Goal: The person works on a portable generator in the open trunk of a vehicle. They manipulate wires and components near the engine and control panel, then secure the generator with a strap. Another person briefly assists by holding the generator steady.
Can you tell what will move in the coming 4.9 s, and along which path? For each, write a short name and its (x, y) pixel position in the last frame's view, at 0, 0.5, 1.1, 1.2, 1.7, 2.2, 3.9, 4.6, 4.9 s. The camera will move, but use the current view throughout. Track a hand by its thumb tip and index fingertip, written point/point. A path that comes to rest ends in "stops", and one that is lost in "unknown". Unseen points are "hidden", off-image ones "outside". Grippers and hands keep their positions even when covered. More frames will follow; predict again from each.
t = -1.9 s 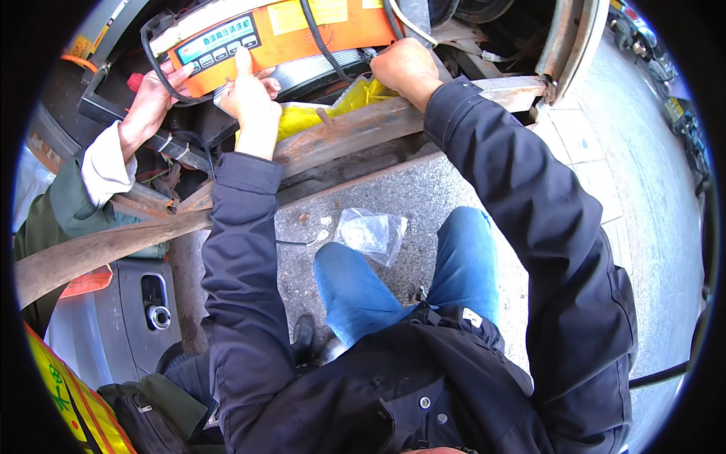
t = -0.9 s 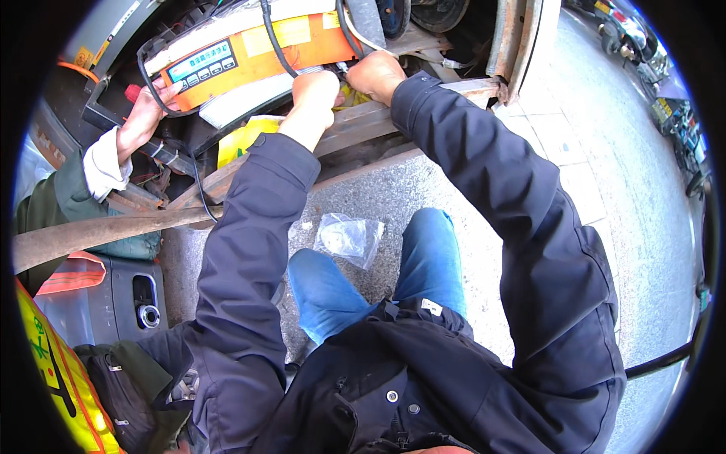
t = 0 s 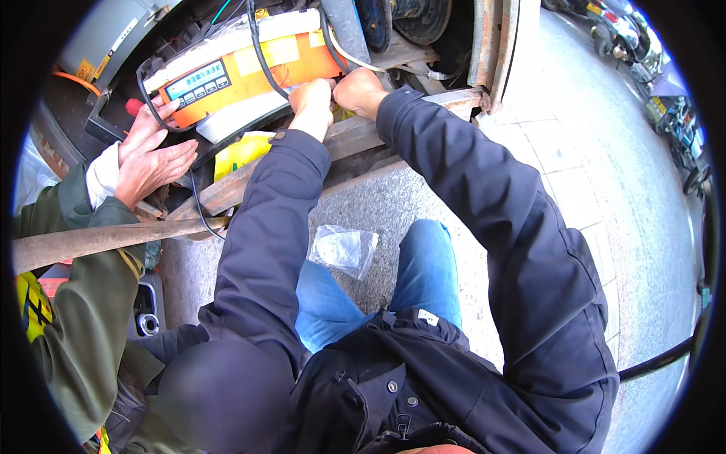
left hand: (333, 83)/(325, 79) (330, 79)/(327, 76) (331, 81)/(330, 78) (327, 81)/(326, 77) (324, 86)/(333, 86) (326, 86)/(337, 88) (341, 96)/(333, 72) (330, 88)/(330, 91) (331, 83)/(329, 92)
right hand: (329, 94)/(342, 91) (329, 86)/(342, 86) (331, 96)/(340, 95) (329, 99)/(336, 97) (323, 89)/(325, 101) (334, 100)/(334, 101) (353, 92)/(338, 79) (350, 89)/(335, 82) (346, 90)/(344, 88)

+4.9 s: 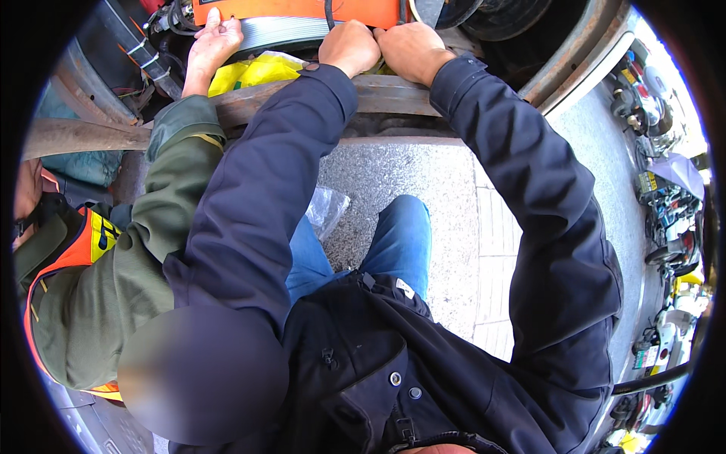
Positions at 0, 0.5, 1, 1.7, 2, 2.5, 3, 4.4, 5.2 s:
right hand: (389, 49)/(386, 45) (392, 38)/(387, 37) (386, 41)/(389, 39) (379, 43)/(374, 39) (380, 41)/(375, 37) (381, 45)/(377, 43) (385, 50)/(380, 48) (375, 56)/(380, 50) (376, 58)/(378, 48)

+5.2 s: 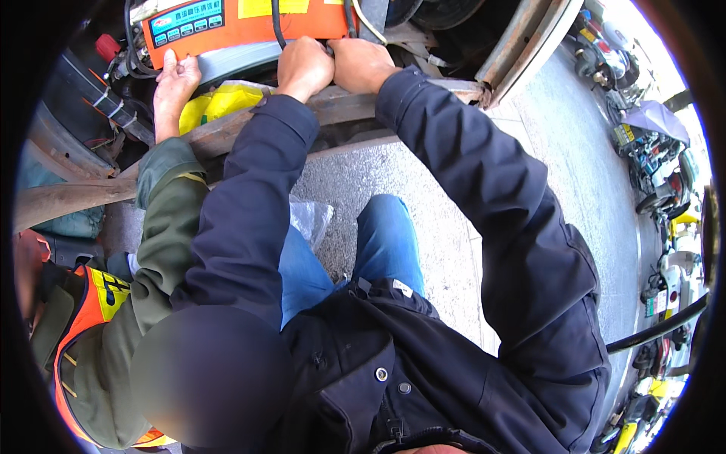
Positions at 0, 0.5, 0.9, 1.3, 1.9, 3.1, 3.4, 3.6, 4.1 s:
left hand: (326, 53)/(323, 58) (327, 60)/(326, 62) (332, 57)/(326, 60) (327, 49)/(325, 47) (327, 45)/(328, 43) (320, 44)/(321, 47) (324, 45)/(328, 46) (321, 47)/(334, 46) (322, 41)/(334, 41)
right hand: (334, 67)/(334, 57) (346, 56)/(344, 43) (335, 44)/(338, 44) (335, 51)/(349, 52) (329, 45)/(326, 44) (333, 55)/(332, 54) (333, 41)/(333, 44) (332, 40)/(333, 44) (338, 50)/(334, 51)

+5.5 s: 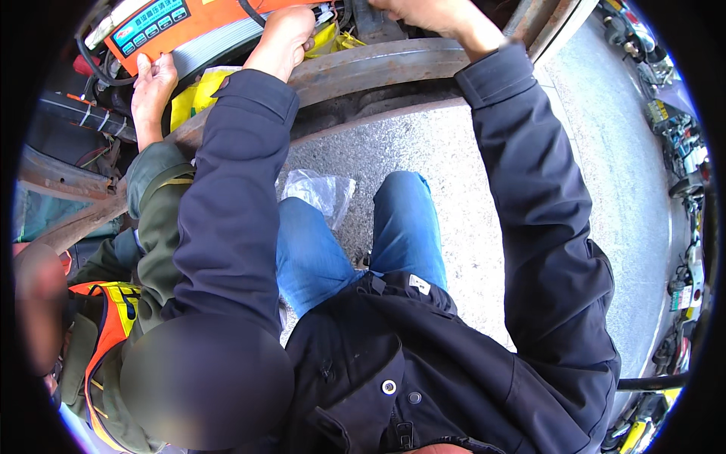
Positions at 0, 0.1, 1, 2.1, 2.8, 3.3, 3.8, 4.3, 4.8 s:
black cable with white connector: hidden hidden hidden hidden (95, 116) (136, 146) (118, 62) (166, 68) (194, 35)
left hand: (313, 2)/(327, 2) (310, 6)/(326, 6) (305, 6)/(323, 7) (198, 44)/(193, 40) (174, 52)/(167, 63) (186, 52)/(182, 55) (228, 31)/(220, 30) outside (314, 7)/(327, 3)
right hand: outside/(379, 9) (365, 10)/(367, 12) (342, 34)/(340, 29) (124, 143)/(126, 134) unknown

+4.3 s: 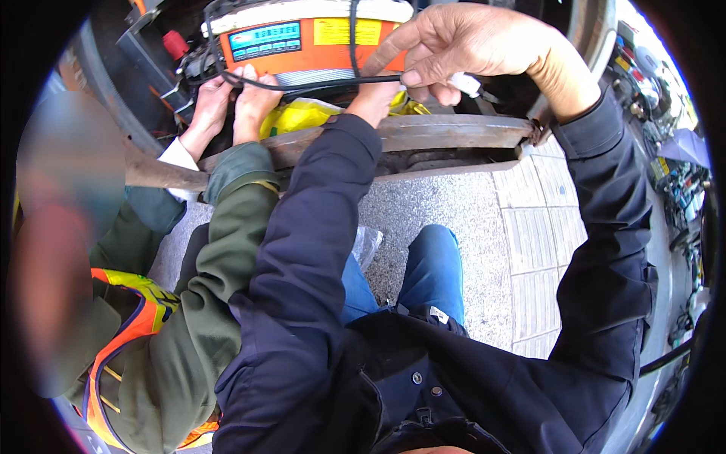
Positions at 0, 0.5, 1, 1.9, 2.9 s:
black cable with white connector: (306, 85) (315, 66) (302, 80) (310, 72) (303, 78)
left hand: (413, 52)/(427, 60) (385, 69)/(395, 68) (394, 67)/(401, 71) (391, 75)/(397, 68) (390, 83)/(397, 66)
right hand: (399, 79)/(368, 70) (421, 35)/(401, 28) (396, 66)/(394, 76) (400, 85)/(400, 87) (398, 89)/(402, 91)

